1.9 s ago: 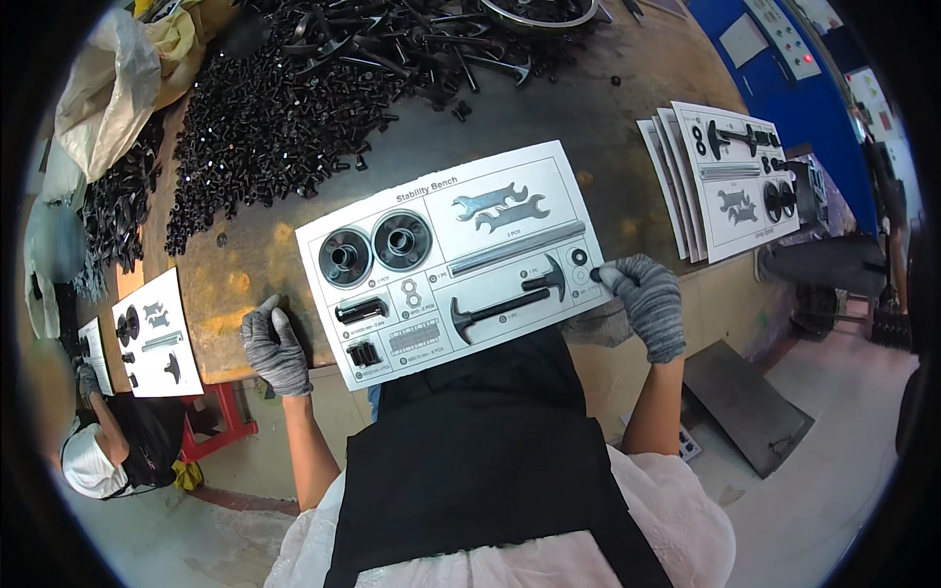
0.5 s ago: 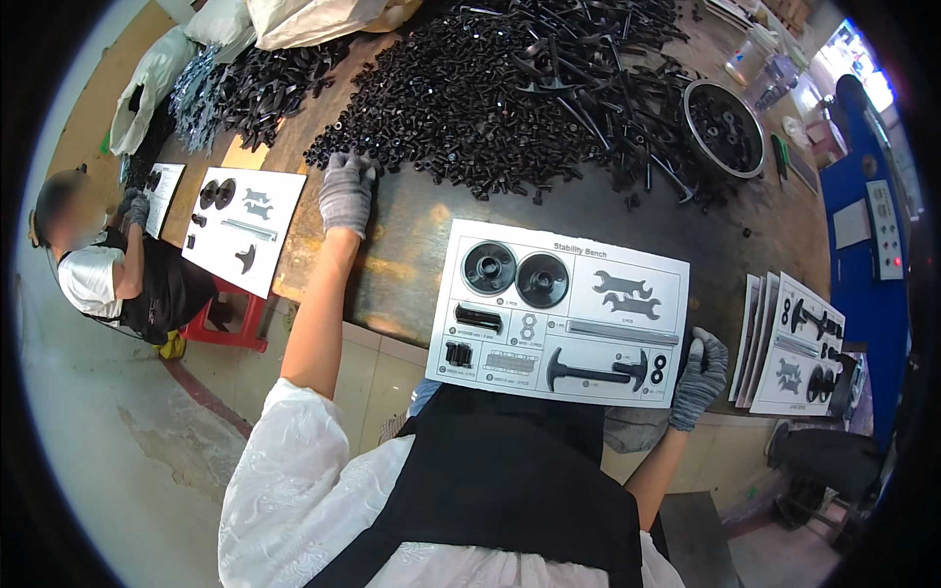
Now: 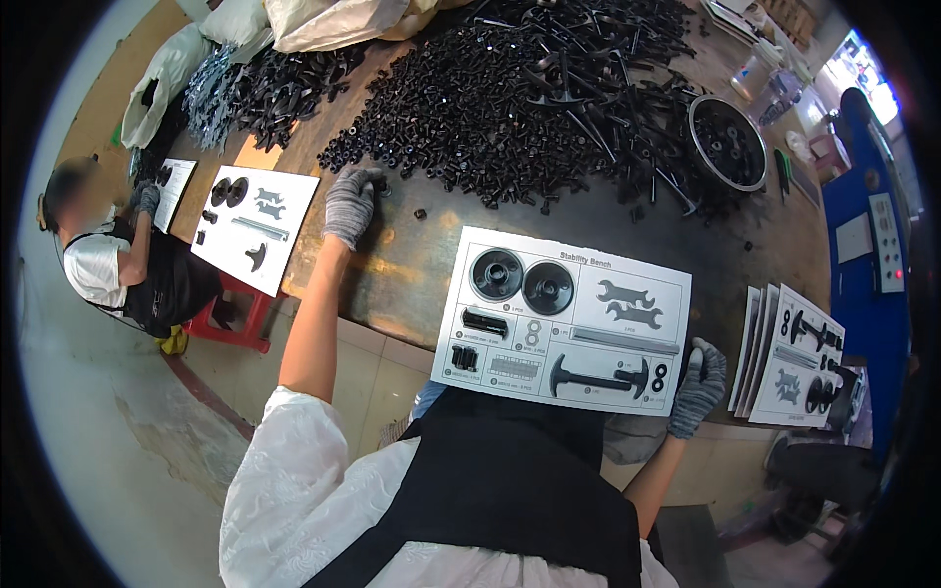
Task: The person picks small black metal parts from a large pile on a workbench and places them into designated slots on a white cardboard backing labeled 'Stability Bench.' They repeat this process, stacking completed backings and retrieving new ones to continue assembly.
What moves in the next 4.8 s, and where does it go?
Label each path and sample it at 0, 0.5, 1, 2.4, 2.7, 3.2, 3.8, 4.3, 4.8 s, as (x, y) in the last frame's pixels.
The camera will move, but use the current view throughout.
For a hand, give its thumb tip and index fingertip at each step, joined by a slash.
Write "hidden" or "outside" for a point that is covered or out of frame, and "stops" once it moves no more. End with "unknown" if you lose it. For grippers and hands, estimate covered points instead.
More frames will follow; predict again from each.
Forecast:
pair of black nuts: hidden hidden (489, 273) (533, 333) stops
left hand: (362, 184)/(373, 168) (384, 189)/(378, 175) (481, 290)/(483, 263) (492, 342)/(486, 321) (497, 380)/(493, 361) (495, 375)/(487, 352) (502, 207)/(492, 193) (506, 384)/(504, 368) (504, 382)/(502, 351)
right hand: (698, 351)/(698, 344) (698, 350)/(697, 344) (698, 351)/(698, 343) (541, 204)/(561, 188) (525, 309)/(521, 285) (512, 357)/(503, 333) (521, 202)/(532, 187) (524, 315)/(533, 303) (514, 366)/(523, 354)

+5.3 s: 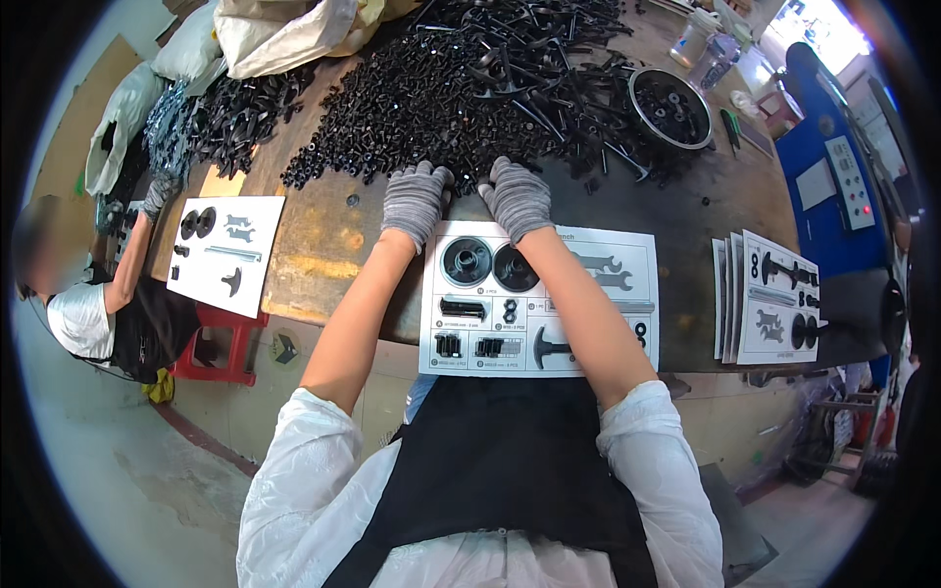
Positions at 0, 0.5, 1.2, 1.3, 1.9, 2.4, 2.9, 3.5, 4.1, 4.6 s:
white Stability Bench parts card: (540, 301) (540, 301) (540, 301) (540, 301) (540, 301) (540, 301) (540, 301) (540, 305) (629, 294) (777, 287)
short black bolt: hidden (533, 293) (501, 347) (510, 342) (510, 342) (510, 342) (510, 342) (510, 342) (510, 342) hidden
left hand: (444, 194)/(445, 179) (443, 279)/(450, 267) (501, 368)/(499, 331) (488, 320)/(478, 290) (456, 182)/(445, 182) (518, 369)/(515, 356) (512, 369)/(510, 331) (404, 285)/(413, 279) (460, 250)/(463, 229) (729, 261)/(727, 251)
right hand: (482, 186)/(499, 175) (535, 300)/(540, 287) (514, 339)/(507, 313) (518, 292)/(511, 268) (506, 195)/(511, 186) (550, 322)/(546, 304) (521, 344)/(512, 314) (654, 376)/(661, 361) (710, 383)/(709, 363) (830, 347)/(829, 339)

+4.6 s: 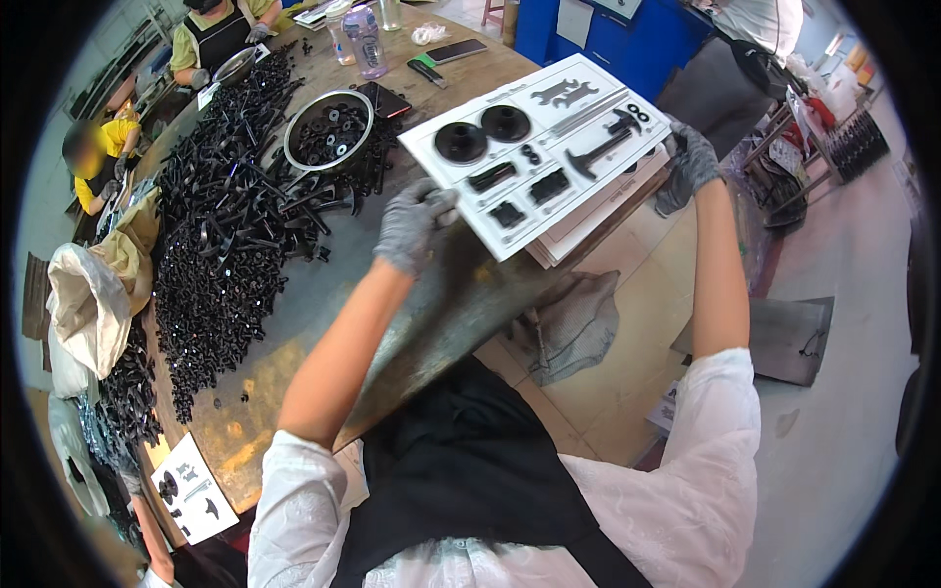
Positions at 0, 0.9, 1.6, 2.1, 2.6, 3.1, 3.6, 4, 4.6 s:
white Stability Bench parts card: (537, 151) (580, 162) (486, 172) (486, 172) hidden hidden hidden hidden hidden
white Stability Bench parts card: (191, 491) (191, 491) (202, 502) (242, 485) (283, 442) (339, 380) (337, 370) stops
long black T-handle bolt: (319, 214) (319, 214) (319, 214) (319, 214) (319, 214) (319, 214) (320, 207) (350, 217) (378, 397)
left hand: (454, 194)/(451, 185) (452, 239)/(445, 211) (227, 533)/(227, 531) (270, 518)/(260, 520) (326, 482)/(315, 480) (387, 440)/(406, 436) (392, 445)/(403, 445) (331, 469)/(344, 465) (375, 412)/(372, 392)
right hand: (670, 123)/(663, 118) (684, 147)/(680, 140) (361, 268)/(348, 262) (327, 502)/(324, 498) (363, 458)/(372, 465) (460, 352)/(475, 368) (340, 201)/(332, 195) (360, 228)/(363, 221) (397, 341)/(390, 332)

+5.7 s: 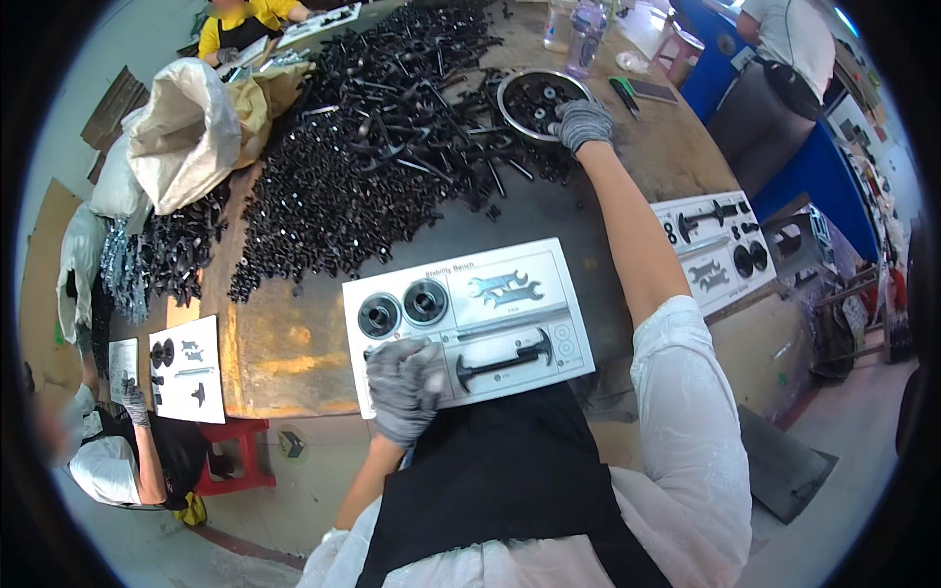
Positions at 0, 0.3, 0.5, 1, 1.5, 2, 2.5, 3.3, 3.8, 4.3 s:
left hand: (440, 372)/(435, 348) (313, 362)/(317, 354) (320, 352)/(324, 348) (320, 350)/(323, 348) (318, 351)/(320, 347) (320, 349)/(322, 345) (319, 351)/(320, 346) (300, 278)/(289, 275) (330, 304)/(319, 298) (319, 279)/(313, 278)
right hand: (554, 130)/(562, 116) (566, 117)/(565, 110) (566, 119)/(570, 109) (551, 108)/(558, 107) (568, 346)/(576, 338) (591, 199)/(589, 179) (570, 354)/(570, 333) (592, 309)/(587, 301) stops

